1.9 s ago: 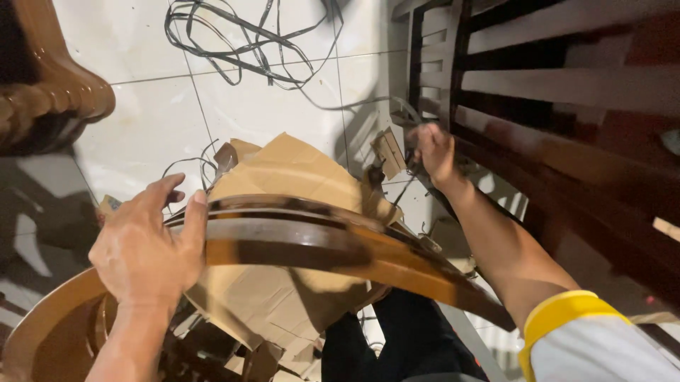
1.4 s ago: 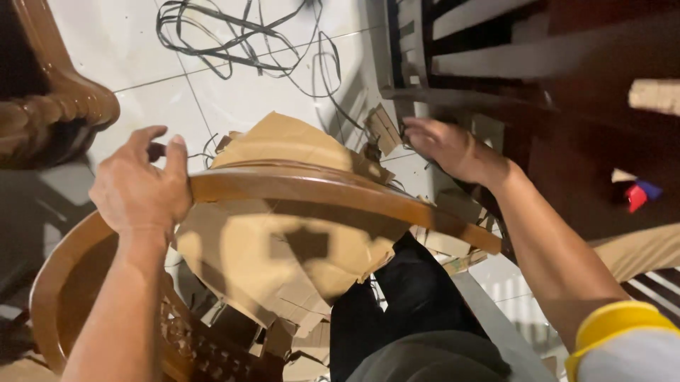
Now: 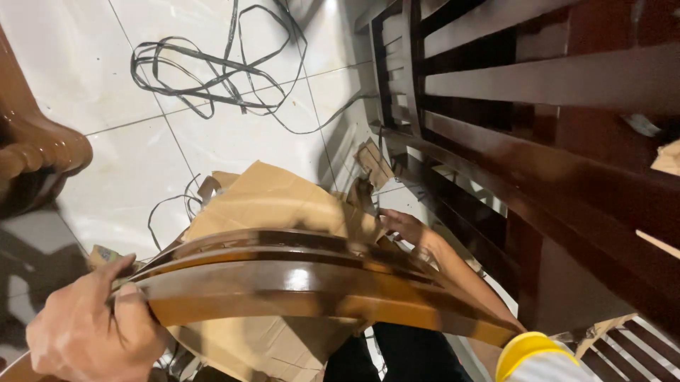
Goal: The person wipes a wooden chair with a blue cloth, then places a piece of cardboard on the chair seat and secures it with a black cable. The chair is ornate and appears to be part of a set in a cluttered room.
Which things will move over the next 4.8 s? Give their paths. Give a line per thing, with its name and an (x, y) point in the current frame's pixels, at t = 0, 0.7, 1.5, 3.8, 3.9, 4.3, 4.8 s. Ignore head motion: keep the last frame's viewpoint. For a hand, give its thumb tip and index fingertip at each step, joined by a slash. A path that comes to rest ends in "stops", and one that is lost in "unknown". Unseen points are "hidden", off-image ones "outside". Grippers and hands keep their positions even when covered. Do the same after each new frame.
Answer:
black cable: (236, 83) (236, 86) (240, 96) (295, 121) stops
large brown cardboard sheet: (271, 225) (271, 225) (271, 225) (316, 314) (313, 314) outside (281, 320)
left hand: (122, 294)/(130, 257) (128, 289)/(139, 253) (130, 286)/(130, 258) (86, 249)/(72, 237) (86, 249)/(72, 237) outside/(326, 371) (299, 372)/(275, 371)
right hand: (382, 219)/(376, 214) (431, 172)/(423, 182) (429, 208)/(423, 205) (399, 295)/(398, 295) (400, 286)/(400, 294) (398, 331)/(389, 321) (358, 274)/(368, 273)

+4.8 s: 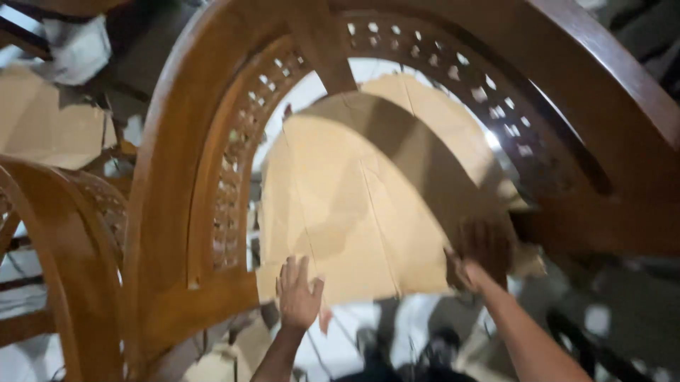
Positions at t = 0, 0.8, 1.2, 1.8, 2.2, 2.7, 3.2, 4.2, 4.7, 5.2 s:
black cable: (533, 58) (533, 58) (533, 58) (533, 58) (467, 235) (485, 258) (600, 255) (514, 238) (527, 203) (494, 143)
large brown cardboard sheet: (372, 202) (380, 216) (400, 221) (394, 207) (400, 208) (402, 205) (395, 220) (397, 244) (394, 241) (388, 236)
left hand: (321, 281)/(305, 259) (333, 266)/(335, 267) (352, 282)/(354, 281) (415, 259)/(420, 231) (441, 262)/(433, 230) (441, 261)/(433, 230) (447, 266)/(437, 234) (494, 251)/(506, 231) (519, 252)/(521, 236) (500, 224)/(493, 216)
right hand: (448, 249)/(451, 265) (468, 260)/(481, 251) (486, 265)/(529, 265) (448, 292)/(480, 270) (486, 239)/(484, 243) (531, 258)/(528, 250) (675, 360)/outside (559, 258)/(545, 252) (546, 227)/(537, 226) (538, 195)/(534, 195)

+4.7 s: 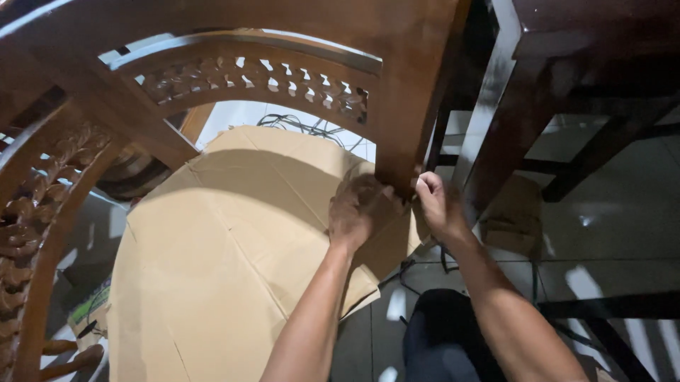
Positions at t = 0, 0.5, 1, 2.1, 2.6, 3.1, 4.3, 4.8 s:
black cable: (416, 191) (359, 158) (360, 157) (412, 244) (413, 223) (409, 234) (405, 208) (413, 203)
large brown cardboard sheet: (239, 255) (240, 259) (238, 255) (237, 271) stops
left hand: (380, 192)/(380, 182) (366, 192)/(357, 189) (372, 184)/(367, 187) (413, 240)/(404, 264) (424, 248)/(414, 262) (402, 220)/(411, 226) (389, 221)/(384, 207) (354, 233)/(354, 232)
right hand: (418, 180)/(414, 186) (395, 158)/(395, 163) (388, 172)/(384, 160) (413, 273)/(415, 247) (413, 232)/(412, 240) (417, 252)/(418, 252) (414, 211)/(415, 208) (445, 222)/(442, 212)

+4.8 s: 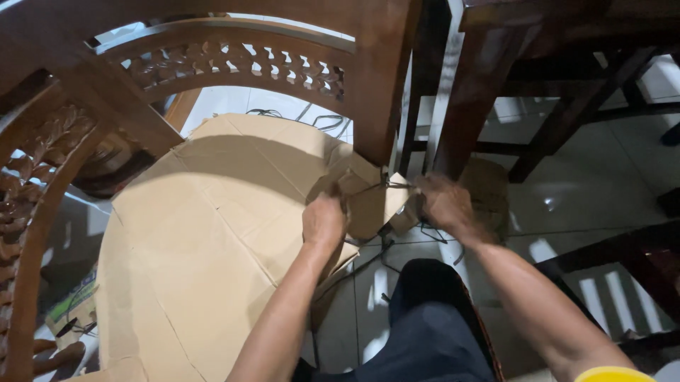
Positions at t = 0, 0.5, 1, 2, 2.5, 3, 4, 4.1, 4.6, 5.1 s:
black cable: (391, 186) (398, 190) (380, 185) (392, 190) (395, 189) (400, 187) (403, 189) (404, 188) (413, 174) (412, 182)
left hand: (336, 208)/(336, 209) (344, 212)/(344, 219) (356, 207)/(348, 203) (343, 224)/(342, 221) (387, 209)/(381, 210) (398, 201)/(401, 185) (367, 213)/(364, 215) (380, 193)/(370, 198) (399, 184)/(406, 174) (402, 187)/(403, 182)
right hand: (418, 194)/(416, 186) (432, 200)/(419, 194) (394, 195)/(397, 196) (429, 203)/(415, 187) (401, 200)/(405, 181) (415, 179)/(408, 181) (414, 171)/(411, 186) (424, 174)/(419, 185) (432, 190)/(429, 187) (408, 186)/(409, 192)

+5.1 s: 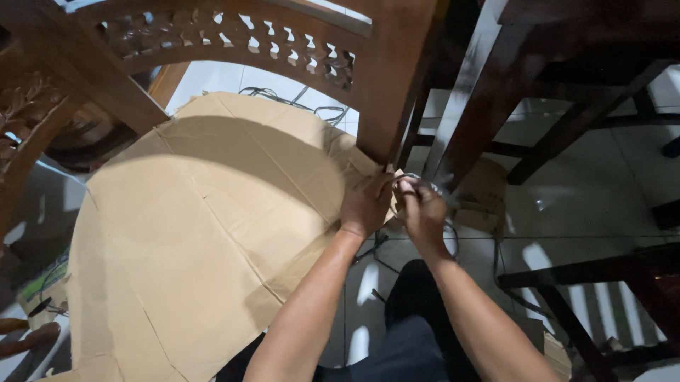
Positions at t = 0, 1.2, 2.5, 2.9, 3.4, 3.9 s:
black cable: (406, 179) (396, 178) (394, 170) stops
right hand: (401, 182)/(401, 189) (399, 178)/(400, 174) (397, 184)/(393, 179) stops

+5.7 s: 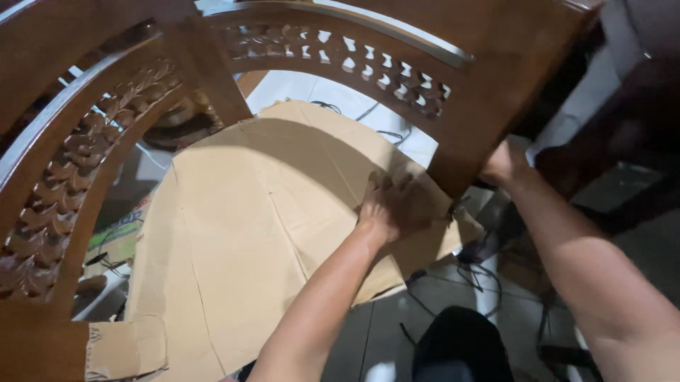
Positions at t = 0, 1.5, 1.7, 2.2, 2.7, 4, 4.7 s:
black cable: (457, 208) (314, 28) (312, 4) (347, 53) (357, 56) (364, 98) (351, 83)
left hand: (431, 224)/(416, 184) (389, 145)/(397, 137) outside outside outside (367, 81)/(357, 92) (338, 79)/(332, 87)
right hand: (450, 157)/(451, 160) (476, 59)/(476, 75) (473, 23)/(470, 55) (495, 119)/(475, 137) (483, 122)/(466, 142) (435, 197)/(437, 204) (409, 164)/(410, 158)

